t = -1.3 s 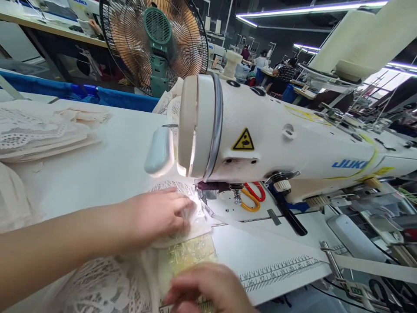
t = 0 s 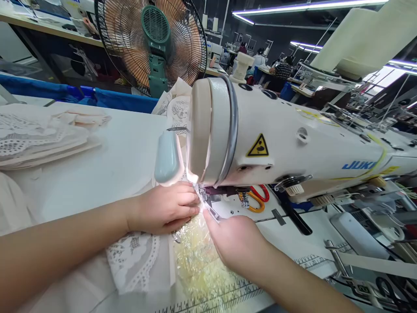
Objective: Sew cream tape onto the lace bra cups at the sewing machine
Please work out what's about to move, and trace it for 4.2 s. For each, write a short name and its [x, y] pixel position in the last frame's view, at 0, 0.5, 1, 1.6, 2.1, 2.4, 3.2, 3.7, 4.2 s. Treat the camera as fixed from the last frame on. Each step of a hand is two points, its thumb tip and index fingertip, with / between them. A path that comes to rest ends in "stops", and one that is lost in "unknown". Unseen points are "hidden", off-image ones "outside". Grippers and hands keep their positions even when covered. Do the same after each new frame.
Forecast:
cream lace bra piece: [147, 242] [145, 227] [141, 233] [156, 254] [170, 238] [173, 234] [174, 225] [176, 226] [182, 222]
left hand: [191, 216]/[202, 217] [187, 197]/[194, 200] [168, 215]/[176, 220] [179, 200]/[169, 207] [182, 214]/[189, 213] [180, 213]/[191, 206] [180, 201]/[190, 194] [174, 261]/[191, 216] [168, 243]/[187, 207]
right hand: [227, 251]/[204, 211] [223, 243]/[204, 209] [219, 251]/[207, 231] [161, 304]/[164, 260] [213, 244]/[197, 227] [211, 244]/[199, 222] [220, 233]/[206, 226] [218, 264]/[202, 249] [215, 258]/[199, 243]

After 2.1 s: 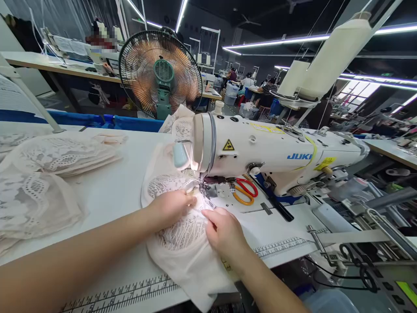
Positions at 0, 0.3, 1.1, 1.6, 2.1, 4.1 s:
cream lace bra piece: [179, 222] [181, 221] [181, 214] [184, 212] [188, 210] [185, 197]
left hand: [187, 204]/[193, 205] [186, 204]/[194, 201] [186, 196]/[193, 192] [183, 237]/[194, 206] [178, 226]/[191, 200] [182, 186]/[185, 180]
right hand: [211, 224]/[200, 214] [210, 226]/[201, 212] [217, 217]/[206, 215] [216, 238]/[203, 228] [214, 235]/[201, 225] [201, 223]/[202, 210]

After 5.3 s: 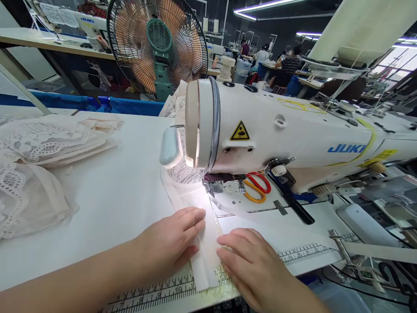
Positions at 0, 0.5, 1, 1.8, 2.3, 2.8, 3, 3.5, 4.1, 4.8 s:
cream lace bra piece: [189, 196] [191, 196] [190, 190] [189, 185] [189, 186] [189, 183] [188, 183] [187, 179] [183, 171] [172, 140]
left hand: [194, 244]/[208, 230] [183, 204]/[185, 192] [191, 226]/[196, 199] [200, 226]/[204, 203] [202, 252]/[214, 236] [192, 232]/[210, 229] [205, 257]/[218, 237] [195, 244]/[204, 245] [197, 242]/[202, 229] [190, 200]/[195, 205]
right hand: [230, 264]/[216, 257] [223, 264]/[217, 260] [221, 266]/[218, 263] [224, 264]/[219, 260] [223, 261]/[214, 248] [223, 253]/[214, 242] [227, 251]/[219, 242] [219, 261]/[211, 249] [211, 249]/[208, 231] [196, 238]/[201, 209]

